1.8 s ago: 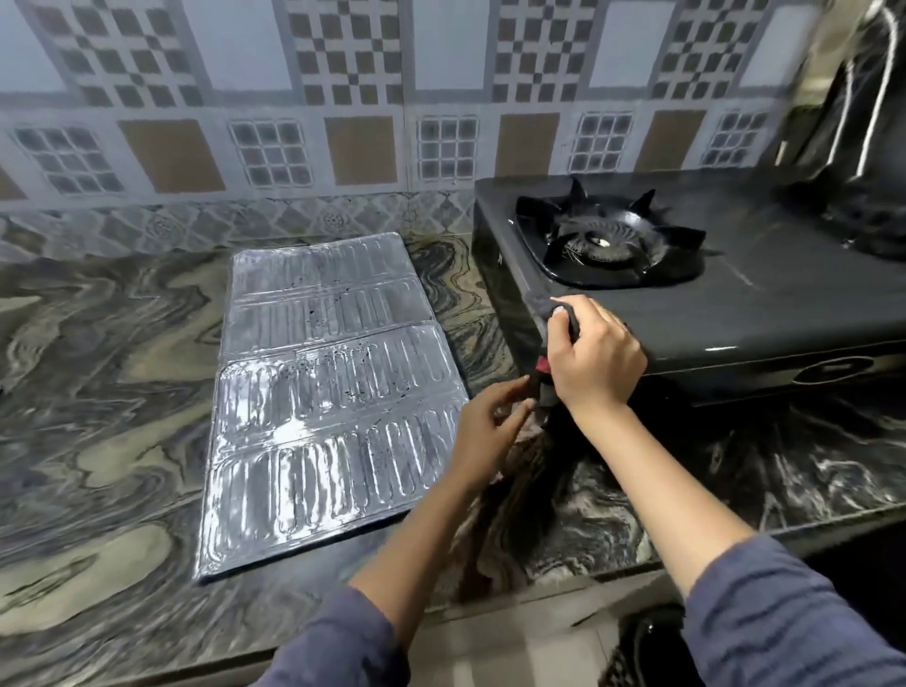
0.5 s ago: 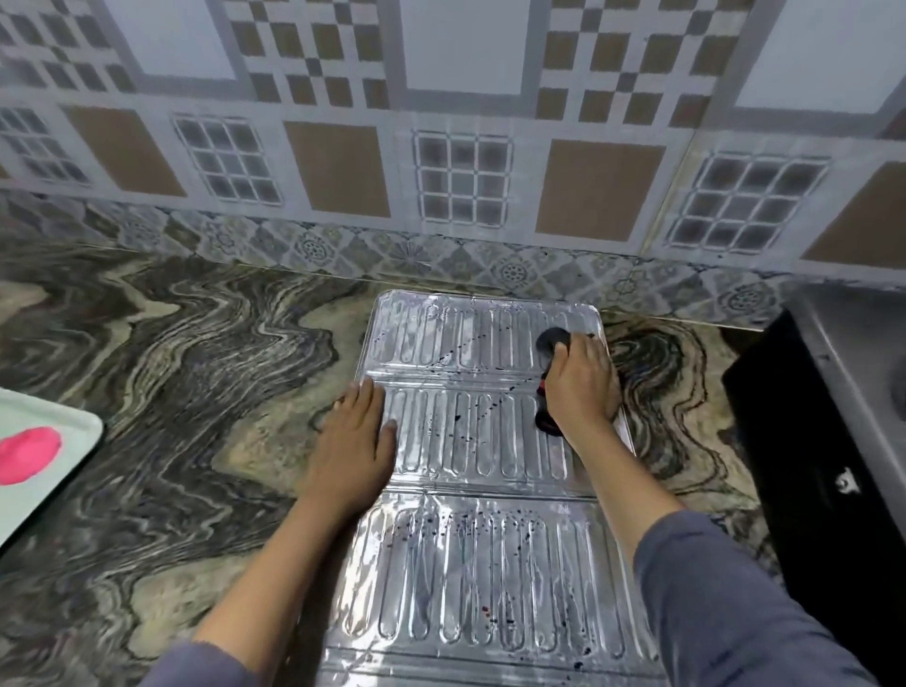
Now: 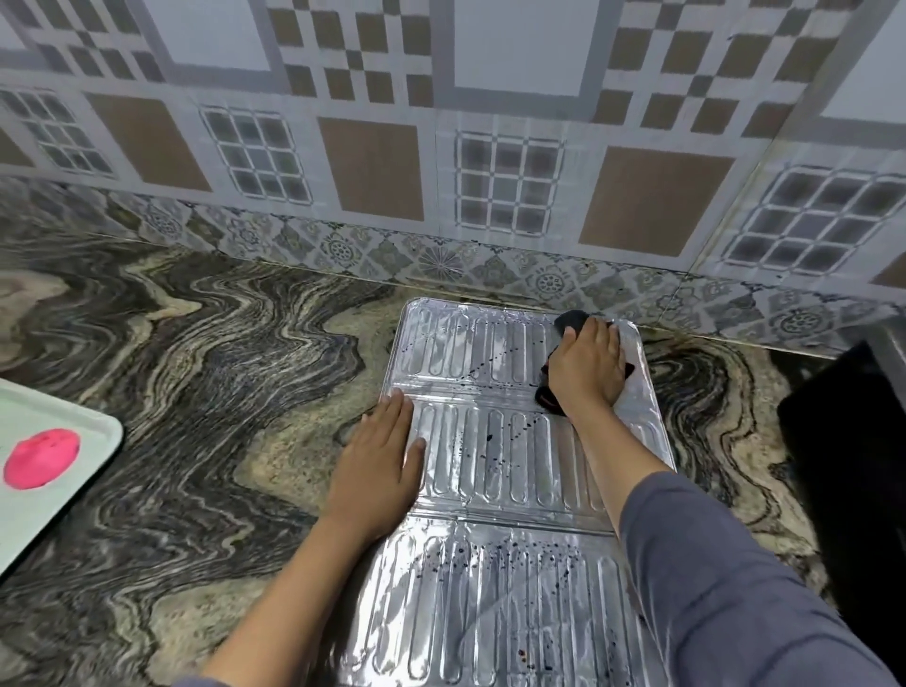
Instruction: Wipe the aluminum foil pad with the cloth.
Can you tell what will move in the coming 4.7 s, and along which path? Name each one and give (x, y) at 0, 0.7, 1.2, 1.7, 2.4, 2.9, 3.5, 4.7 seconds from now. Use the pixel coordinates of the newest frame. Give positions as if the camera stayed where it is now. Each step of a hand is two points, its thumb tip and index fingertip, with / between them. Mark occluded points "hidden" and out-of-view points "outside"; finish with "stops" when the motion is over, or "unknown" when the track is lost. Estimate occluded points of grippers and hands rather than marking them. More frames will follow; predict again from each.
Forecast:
black cloth with red stripe: (573, 361) (493, 348) (429, 353) (430, 383) (556, 432) (425, 423) (412, 458) (619, 535)
left hand: (422, 440)/(407, 393) (406, 444)/(385, 395) (393, 457)/(371, 406) (393, 457)/(369, 407) (391, 461)/(369, 409) (379, 470)/(367, 415) (377, 520)/(349, 459) (367, 518)/(345, 463)
right hand: (574, 330)/(595, 318) (478, 325)/(501, 301) (409, 328)/(420, 299) (408, 375)/(392, 343) (547, 404)/(579, 379) (399, 405)/(397, 366) (386, 440)/(371, 411) (615, 504)/(651, 473)

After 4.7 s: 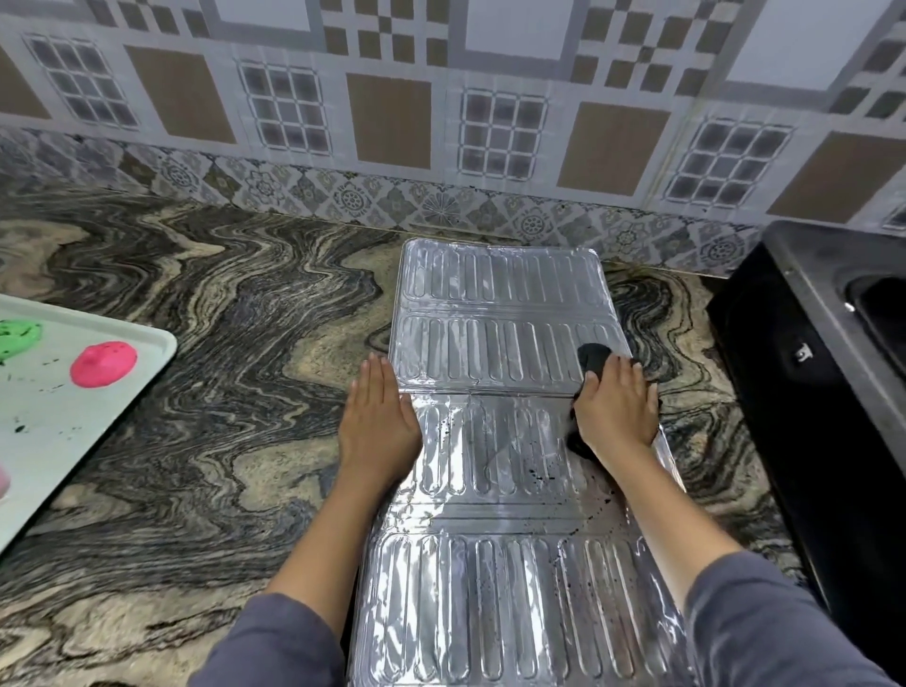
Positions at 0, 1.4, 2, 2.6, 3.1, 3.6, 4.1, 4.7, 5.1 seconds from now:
black cloth with red stripe: (597, 399) (446, 460) (625, 521) (470, 478) (461, 474) (441, 564) (653, 579) (594, 614) (590, 607)
left hand: (404, 392)/(380, 355) (389, 485)/(377, 433) (391, 488)/(379, 437) (388, 486)/(376, 436) (424, 656)/(362, 551) outside/(365, 551) outside/(365, 553) outside/(367, 557) outside/(356, 580)
right hand: (594, 373)/(619, 353) (426, 452)/(416, 406) (618, 496)/(637, 456) (452, 460)/(464, 414) (441, 463)/(446, 418) (431, 568)/(407, 514) (643, 568)/(658, 515) (564, 604)/(601, 550) (559, 603)/(594, 548)

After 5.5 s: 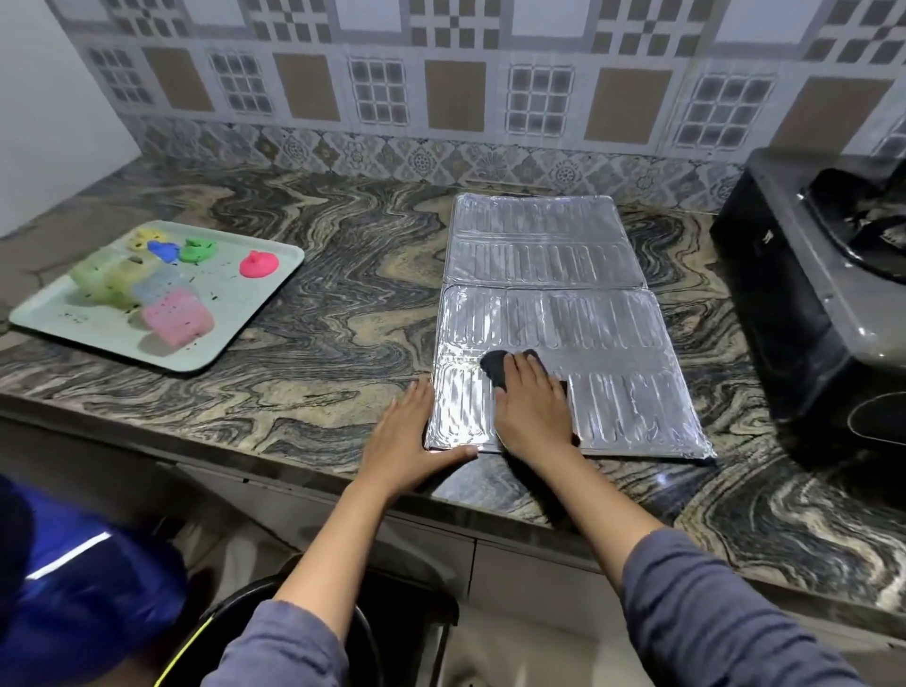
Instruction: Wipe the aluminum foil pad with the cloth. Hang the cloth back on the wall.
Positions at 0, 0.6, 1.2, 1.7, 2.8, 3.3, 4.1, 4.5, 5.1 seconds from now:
black cloth with red stripe: (518, 390) (467, 407) (491, 414) (522, 421) (538, 447) (640, 443) (674, 487) (678, 488) (733, 447)
left hand: (482, 451)/(433, 373) (475, 444)/(423, 383) (461, 443)/(420, 388) (453, 444)/(425, 393) (431, 442)/(427, 401) (432, 442)/(428, 400) (528, 450)/(512, 444) (533, 444)/(521, 449) (701, 391)/(710, 377)
right hand: (500, 384)/(510, 349) (464, 413)/(438, 382) (488, 428)/(445, 410) (521, 436)/(487, 406) (531, 465)/(506, 424) (630, 447)/(639, 410) (634, 442)/(634, 413) (639, 435)/(641, 421) (737, 379)/(725, 366)

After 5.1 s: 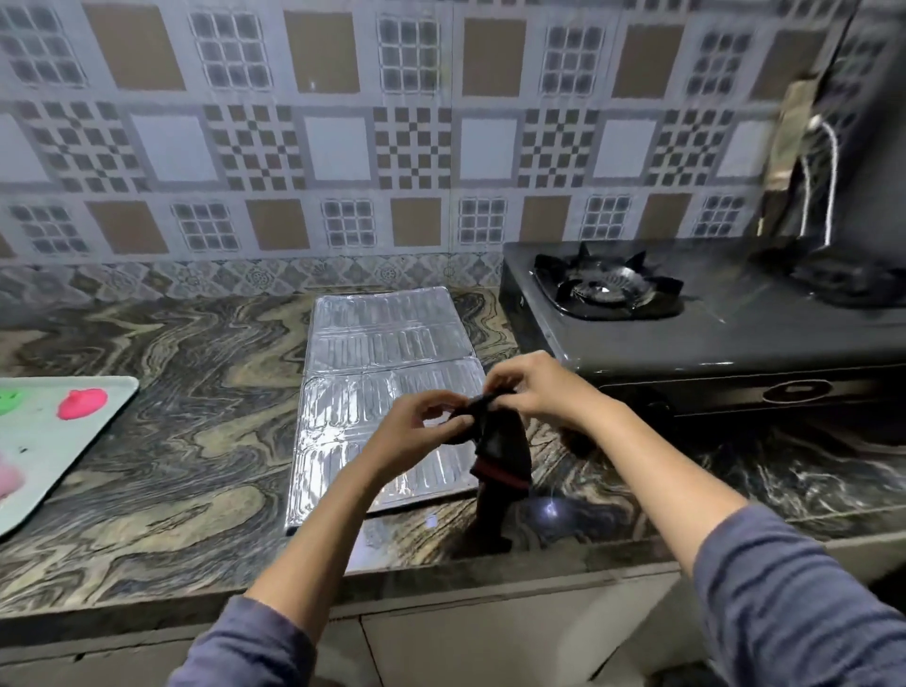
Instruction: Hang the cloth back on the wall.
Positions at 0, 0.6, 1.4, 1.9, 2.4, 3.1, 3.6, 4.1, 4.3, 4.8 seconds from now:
black cloth with red stripe: (500, 450) (495, 315) (429, 204) (457, 154) (451, 119) (432, 63) (435, 79) (437, 84) (428, 73) (440, 67)
left hand: (469, 416)/(474, 405) (466, 179)/(474, 174) (365, 133)/(375, 128) (449, 74)/(453, 71) (427, 12)/(431, 8) outside (417, 12)/outside (427, 16)/(429, 5) (391, 29)/(384, 18) (319, 349)/(286, 349)
right hand: (492, 402)/(483, 395) (496, 234)/(497, 225) (440, 123)/(435, 122) (459, 52)/(457, 52) (472, 60)/(470, 51) outside outside (443, 1)/outside (430, 9)/outside (328, 346)/(303, 327)

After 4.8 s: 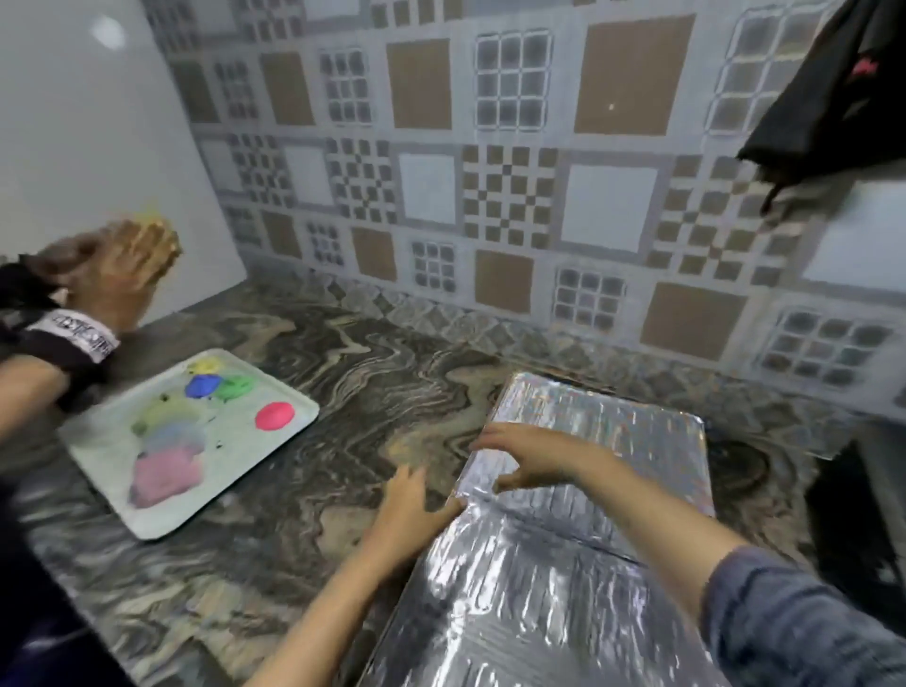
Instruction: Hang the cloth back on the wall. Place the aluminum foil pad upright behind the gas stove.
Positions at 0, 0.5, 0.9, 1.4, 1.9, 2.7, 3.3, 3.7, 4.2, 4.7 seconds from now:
folding aluminum foil pad: (573, 545) (566, 585) (546, 544) (528, 410) (583, 346) (871, 376) outside outside outside outside
left hand: (471, 492)/(439, 462) (466, 596)/(430, 552) (427, 476)/(431, 469) (479, 294)/(492, 277) (532, 257)/(538, 240) (828, 269)/(849, 256) outside outside/(903, 260) (867, 277)/(859, 281) (863, 260)/(833, 264)
right hand: (488, 482)/(471, 435) (478, 560)/(440, 501) (477, 421)/(464, 428) (586, 284)/(550, 272) (748, 272)/(717, 261) outside outside outside outside outside

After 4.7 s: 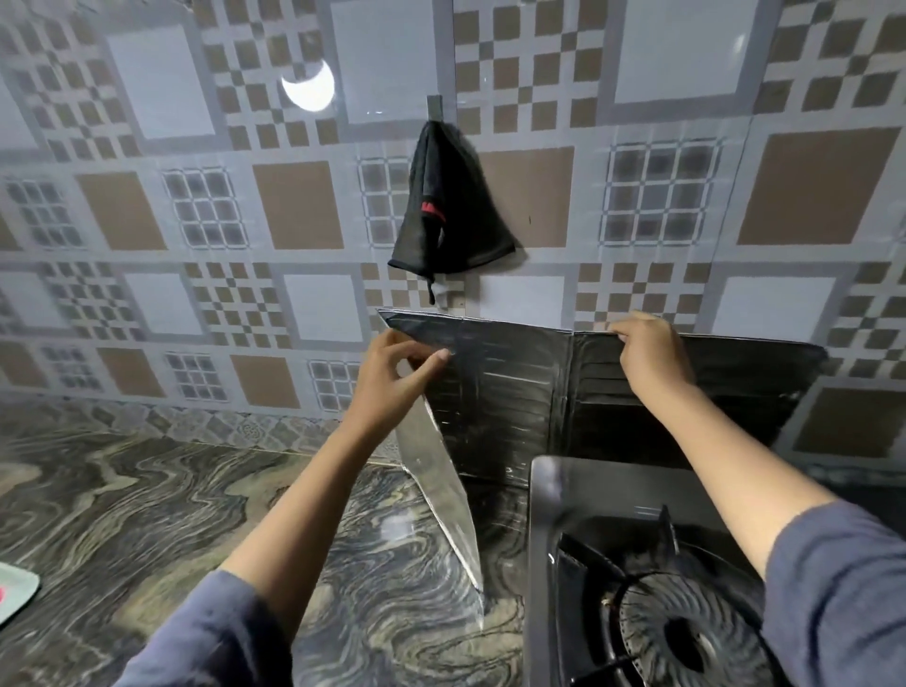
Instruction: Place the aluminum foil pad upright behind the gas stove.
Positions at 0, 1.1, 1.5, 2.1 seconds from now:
folding aluminum foil pad: (566, 411) (685, 405) (696, 404) (664, 398)
left hand: (448, 353)/(443, 354) (532, 382)/(514, 337) (538, 352)/(526, 320) (501, 349)/(496, 319)
right hand: (649, 343)/(615, 324) (707, 331)/(681, 322) (709, 329)/(687, 319) (666, 321)/(662, 317)

